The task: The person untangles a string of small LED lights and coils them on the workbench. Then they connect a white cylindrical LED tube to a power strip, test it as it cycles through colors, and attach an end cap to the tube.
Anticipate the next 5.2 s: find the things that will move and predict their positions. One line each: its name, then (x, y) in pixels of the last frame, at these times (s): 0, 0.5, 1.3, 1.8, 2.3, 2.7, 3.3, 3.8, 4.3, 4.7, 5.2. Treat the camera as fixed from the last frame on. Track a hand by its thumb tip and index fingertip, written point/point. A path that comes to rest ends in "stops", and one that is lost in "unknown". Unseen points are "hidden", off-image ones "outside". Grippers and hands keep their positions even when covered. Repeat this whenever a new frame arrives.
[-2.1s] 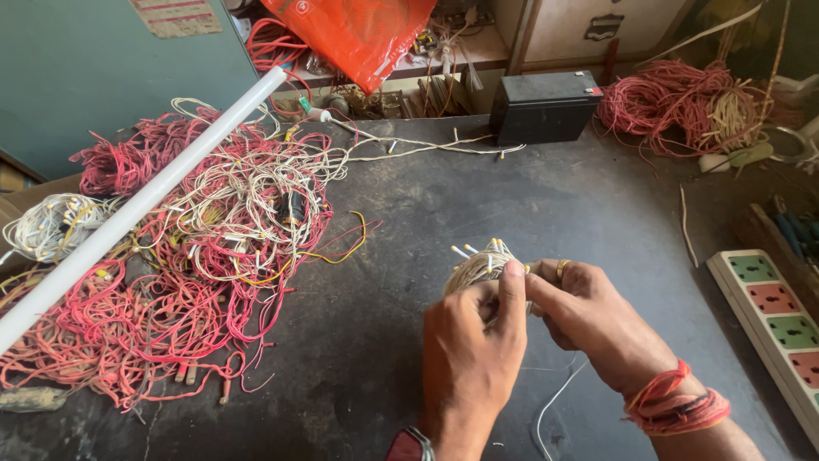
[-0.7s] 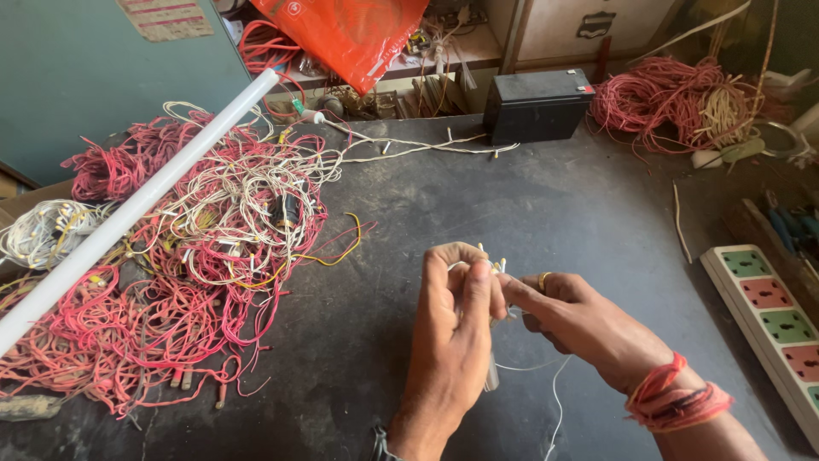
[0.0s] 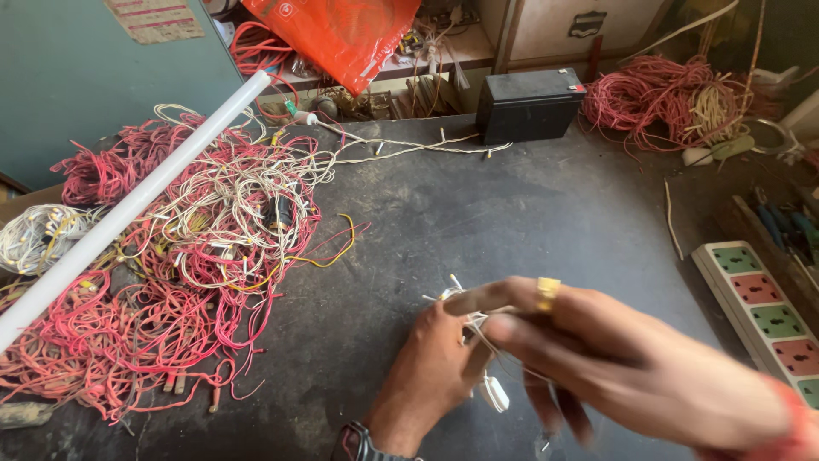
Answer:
coil of white LED string lights: (473, 336) (470, 353) (457, 363) (462, 352) (477, 320) (490, 322) (470, 328) (445, 292) (487, 312) (469, 326) (472, 297)
left hand: (508, 307)/(505, 318) (488, 296)/(498, 294) (467, 290)/(487, 325) (460, 272)/(489, 293) (477, 277)/(482, 272) (481, 290)/(486, 274) (461, 280)/(477, 301) (415, 260)/(423, 278) (300, 249)/(311, 281) (345, 224)/(355, 265) (376, 213)/(408, 234)
right hand: (506, 322)/(468, 303) (515, 297)/(500, 283) (478, 315)/(484, 314) (471, 274)/(477, 287) (493, 268)/(484, 278) (514, 275)/(503, 277) (490, 303)/(474, 279) (504, 288)/(489, 271) (522, 267)/(521, 279) (458, 313)/(466, 307) (456, 340)/(456, 339)

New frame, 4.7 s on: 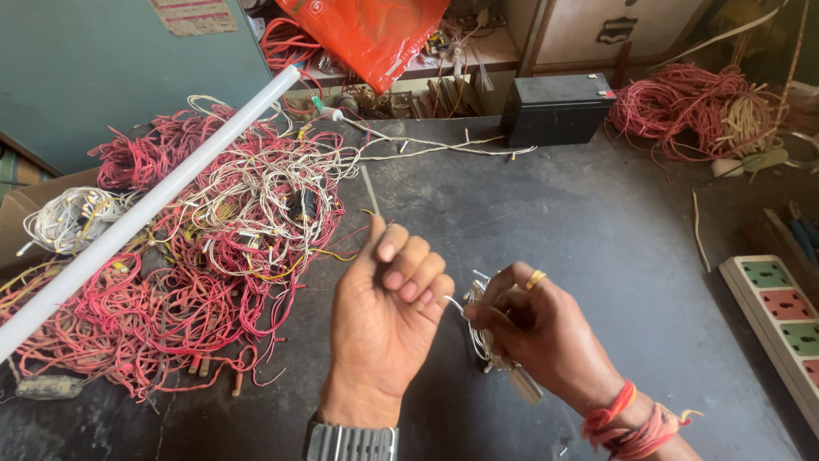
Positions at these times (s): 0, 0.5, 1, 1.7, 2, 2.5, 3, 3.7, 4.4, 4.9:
coil of white LED string lights: (490, 327) (495, 298) (473, 346) (481, 338) (487, 322) (491, 310) (479, 321) (473, 323) (481, 313) (548, 249)
left hand: (372, 219)/(382, 259) (405, 209)/(437, 231) (485, 291)/(486, 284) (475, 283)/(474, 280) (475, 286)/(477, 276) (471, 294)/(472, 283) (468, 296)/(467, 301) (465, 281)/(455, 260) (449, 277)/(421, 258) (442, 275)/(418, 269)
right hand: (477, 313)/(485, 308) (475, 341)/(474, 340) (499, 290)/(487, 308) (486, 303)/(498, 280) (502, 303)/(499, 265) (500, 306)/(495, 283) (499, 309)/(491, 291) (500, 323)/(505, 311) (501, 319)/(502, 287) unknown

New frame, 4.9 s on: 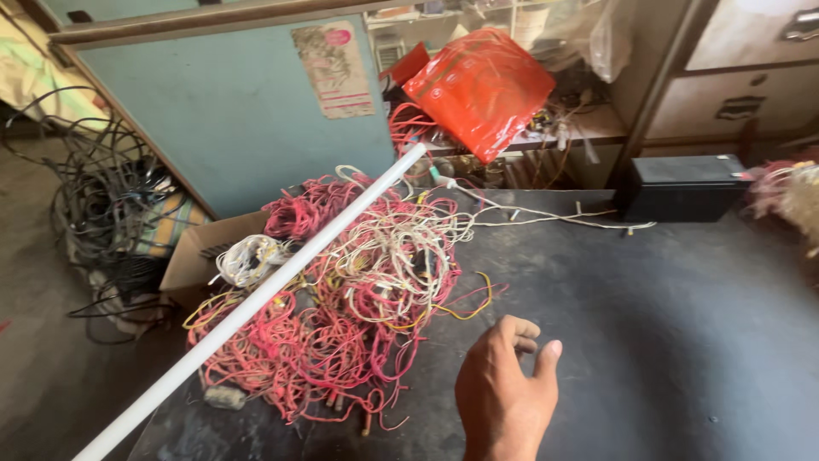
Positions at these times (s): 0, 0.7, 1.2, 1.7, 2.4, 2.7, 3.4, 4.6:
coil of white LED string lights: (678, 332) (782, 255) stops
long white LED tube: (258, 297) (258, 297) (246, 312) (303, 275) (413, 413) (407, 414) (397, 401) (391, 412)
white end cap with circuit board and cable: (445, 182) (445, 182) (445, 182) (513, 260) (630, 397) outside outside (684, 450)
left hand: (557, 347)/(531, 337) (536, 331)/(514, 327) (318, 271)/(296, 254) (287, 299)/(291, 274) (532, 434)/(522, 357) (568, 413)/(573, 389) (550, 418)/(561, 381) (583, 428)/(563, 394)

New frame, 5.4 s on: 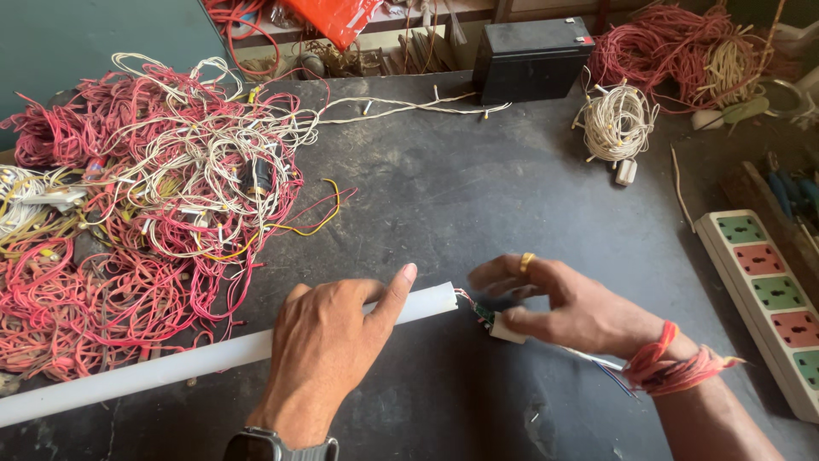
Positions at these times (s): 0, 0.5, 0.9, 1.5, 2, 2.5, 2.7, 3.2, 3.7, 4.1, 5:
long white LED tube: (230, 353) (241, 342) (283, 326) stops
white end cap with circuit board and cable: (508, 328) (512, 302) (500, 304) (484, 306) (489, 305) (487, 302) (485, 303) (481, 300) (481, 296) (486, 299) (661, 326)
left hand: (413, 278)/(382, 304) (424, 283)/(395, 276) (559, 319)/(549, 282) (599, 307)/(589, 304) (618, 300)/(610, 302) (592, 258)/(582, 268) (589, 256)/(575, 262) (581, 253)/(570, 257) (589, 264)/(575, 271) (594, 262)/(580, 265) (759, 263)/(741, 257)
right hand: (496, 324)/(471, 281) (520, 320)/(501, 292) (614, 258)/(609, 256) (612, 282)/(605, 296) (622, 299)/(611, 298) (615, 269)/(590, 260) (604, 257)/(588, 258) (612, 250)/(600, 256) (616, 241)/(605, 239) (635, 242)/(627, 263) (776, 277)/(775, 282)

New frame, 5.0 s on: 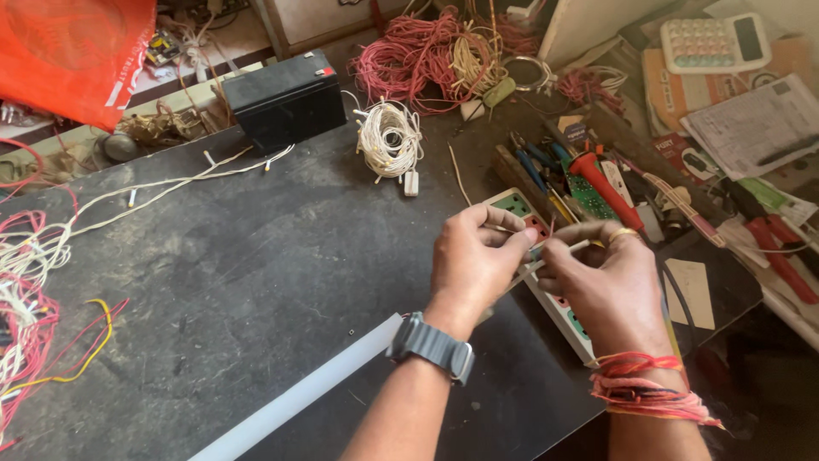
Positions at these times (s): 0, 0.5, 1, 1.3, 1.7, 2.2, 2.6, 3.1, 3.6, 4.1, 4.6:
white end cap with circuit board and cable: (485, 314) (482, 302) (478, 290) (474, 286) (470, 277) (469, 274) (470, 281) (471, 283) (471, 286) (474, 286) (490, 275)
left hand: (532, 231)/(522, 229) (509, 241)/(520, 227) (516, 223)/(526, 214) (511, 225)/(522, 216) (514, 221)/(527, 215) (514, 221)/(524, 212) (511, 230)/(523, 218) (511, 231)/(523, 219) (503, 218)/(507, 192) (502, 441)/(487, 444) (438, 399)/(403, 422)
right hand: (550, 238)/(556, 240) (548, 244)/(532, 234) (544, 236)/(539, 229) (544, 236)/(535, 230) (545, 235)/(535, 231) (540, 233)/(533, 230) (537, 241)/(530, 237) (539, 240)/(530, 236) (539, 240)/(532, 236) (542, 238)/(536, 230) (544, 227)/(538, 227)

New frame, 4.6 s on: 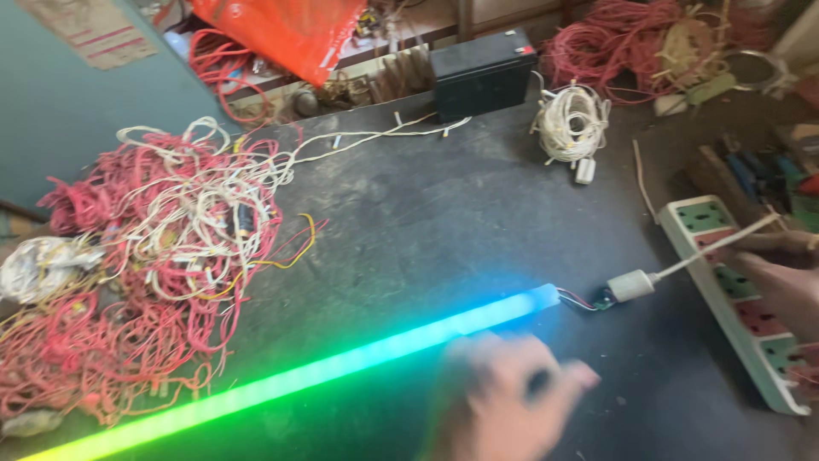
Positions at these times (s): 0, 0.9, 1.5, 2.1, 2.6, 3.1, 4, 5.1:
white end cap with circuit board and cable: (630, 286) (642, 275) (639, 278) stops
left hand: (573, 376)/(530, 385) (321, 287)/(311, 287) (365, 328)/(352, 312) (371, 337)/(356, 319) stops
right hand: (717, 249)/(706, 248) (727, 243)/(712, 249) (731, 242)/(728, 240) (730, 249)/(737, 241) (730, 246)/(737, 238) (727, 248)/(734, 237) (733, 253)/(740, 243) (733, 247)/(731, 242)

